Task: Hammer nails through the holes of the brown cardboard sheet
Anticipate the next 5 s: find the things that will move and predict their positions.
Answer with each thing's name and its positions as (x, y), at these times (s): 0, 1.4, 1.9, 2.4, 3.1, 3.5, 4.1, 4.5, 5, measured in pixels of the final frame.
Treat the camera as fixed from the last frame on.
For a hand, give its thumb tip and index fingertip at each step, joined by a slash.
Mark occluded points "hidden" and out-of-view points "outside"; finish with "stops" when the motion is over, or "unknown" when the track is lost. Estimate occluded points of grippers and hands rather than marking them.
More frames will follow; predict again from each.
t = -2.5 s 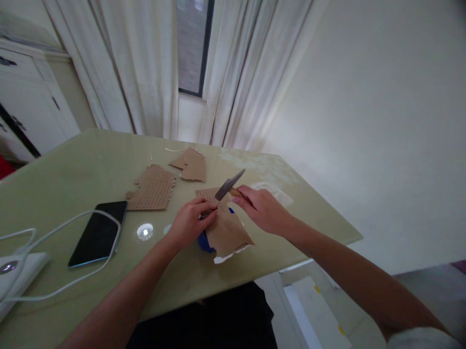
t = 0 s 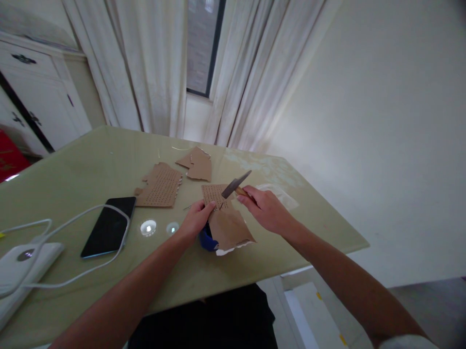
hammer with wooden handle: (240, 191) (273, 176) (278, 179) (280, 178) (279, 178) (278, 178) (277, 178) (276, 178) (243, 196)
small metal nail: hidden hidden hidden (189, 207) (213, 209) (216, 212) (218, 212) (221, 211) (226, 210)
left hand: (219, 201)/(219, 206) (215, 198)/(215, 207) (201, 191)/(203, 202) (187, 208)/(183, 212) (213, 207)/(210, 208) (215, 211)/(214, 212) (216, 210)/(217, 212) (219, 209)/(221, 213) (224, 209)/(224, 210)
right hand: (237, 197)/(239, 203) (269, 175)/(263, 175) (272, 180)/(267, 180) (274, 180)/(269, 180) (272, 181)/(267, 181) (272, 182)/(266, 181) (271, 181)/(266, 181) (270, 182)/(264, 181) (247, 203)/(251, 209)

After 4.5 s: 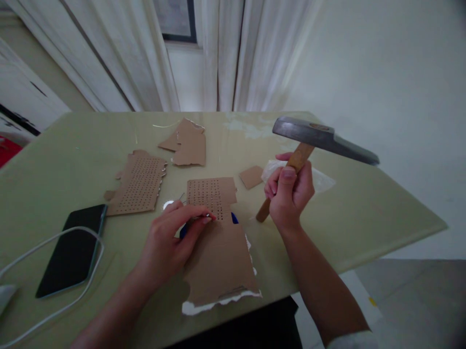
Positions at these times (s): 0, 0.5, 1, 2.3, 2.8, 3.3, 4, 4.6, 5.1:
hammer with wooden handle: (300, 157) (238, 198) (242, 196) (236, 212) (239, 201) (304, 146) (310, 156) (311, 156) (307, 158)
small metal nail: hidden hidden hidden hidden hidden hidden (184, 201) (168, 187) (213, 216)
left hand: (205, 216)/(211, 218) (212, 216)/(217, 212) (213, 214)/(217, 212) (216, 220)/(217, 213) (224, 231)/(217, 205) (182, 194)/(186, 190) (180, 203)/(181, 207) (166, 190)/(170, 187) (208, 210)/(214, 211)
right hand: (288, 166)/(277, 164) (245, 210)/(253, 216) (246, 217)/(262, 228) (242, 225)/(250, 231) (241, 219)/(246, 225) (294, 157)/(281, 155) (297, 165)/(288, 162) stops

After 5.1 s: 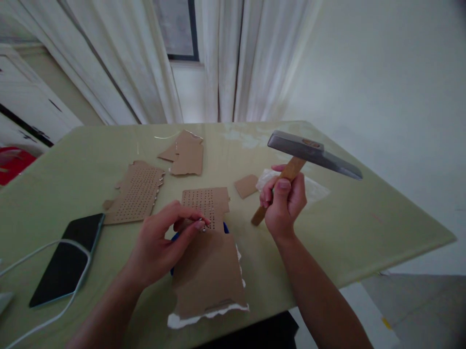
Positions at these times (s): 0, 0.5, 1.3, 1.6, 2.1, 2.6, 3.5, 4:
left hand: (199, 219)/(205, 220) (202, 224)/(208, 225) (200, 225)/(208, 225) (200, 224)/(208, 226) (200, 225)/(209, 227) stops

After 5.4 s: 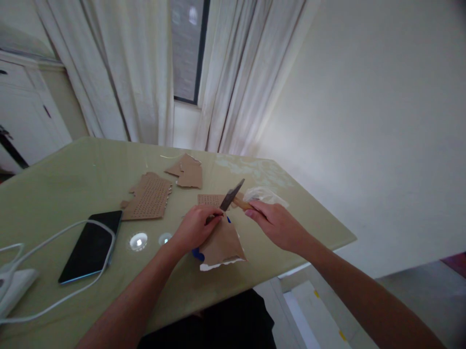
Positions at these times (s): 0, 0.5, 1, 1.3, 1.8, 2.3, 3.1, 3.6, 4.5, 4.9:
hammer with wooden handle: (240, 203) (246, 193) (239, 207) (242, 205) (234, 214) (260, 171) (266, 181) stops
small metal nail: hidden hidden hidden hidden hidden hidden (214, 211) (220, 218) stops
left hand: (219, 216)/(222, 218) (219, 216)/(222, 219) (222, 221)/(222, 220) (225, 225)/(222, 216) (225, 225)/(224, 211) (189, 210)/(190, 208) (209, 209)/(212, 207) (216, 216)/(220, 217) stops
right hand: (245, 210)/(248, 218) (248, 204)/(249, 213) (243, 213)/(247, 223) (242, 213)/(245, 222) (240, 218)/(243, 228) (258, 175)/(252, 177) (264, 184)/(257, 185) stops

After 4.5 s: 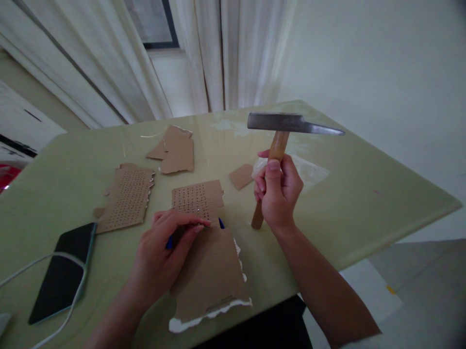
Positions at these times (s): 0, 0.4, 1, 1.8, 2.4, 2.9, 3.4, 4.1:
hammer with wooden handle: (278, 148) (277, 148) (273, 150) (228, 220) (235, 203) (232, 219) (237, 212) (230, 209)
perforated brown cardboard sheet with white torn edge: (205, 246) (205, 246) (205, 246) (205, 246) (205, 246) (205, 246) (205, 246) (210, 236)
small metal nail: (205, 226) (206, 227) (207, 222) (213, 218) (216, 217) hidden hidden hidden
left hand: (198, 224)/(204, 225) (198, 226)/(205, 227) (203, 223)/(207, 225) (209, 220)/(215, 221) (212, 219)/(219, 219) (219, 228)/(216, 210) (218, 230)/(212, 202) (192, 197)/(196, 198)
right hand: (273, 158)/(261, 159) (272, 158)/(259, 159) (267, 161)/(256, 161) (237, 231)/(253, 245) (241, 226)/(247, 229) (243, 230)/(250, 237) (241, 228)/(242, 229) (235, 226)/(237, 226)

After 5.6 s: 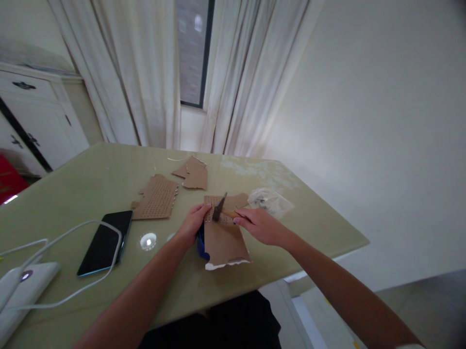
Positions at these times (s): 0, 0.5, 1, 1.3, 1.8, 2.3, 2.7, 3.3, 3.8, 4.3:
hammer with wooden handle: (229, 213) (235, 212) (226, 207) (228, 200) (224, 206) (229, 207) (238, 208) (248, 210) (226, 212) (249, 213)
right hand: (234, 219)/(237, 227) (243, 215)/(247, 215) (233, 205)/(234, 205) (236, 203)/(237, 199) (229, 210)/(230, 207) (234, 212)/(233, 208) (243, 213)/(243, 211) (253, 216)/(252, 213) (232, 215)/(231, 213) (253, 217)/(253, 217)

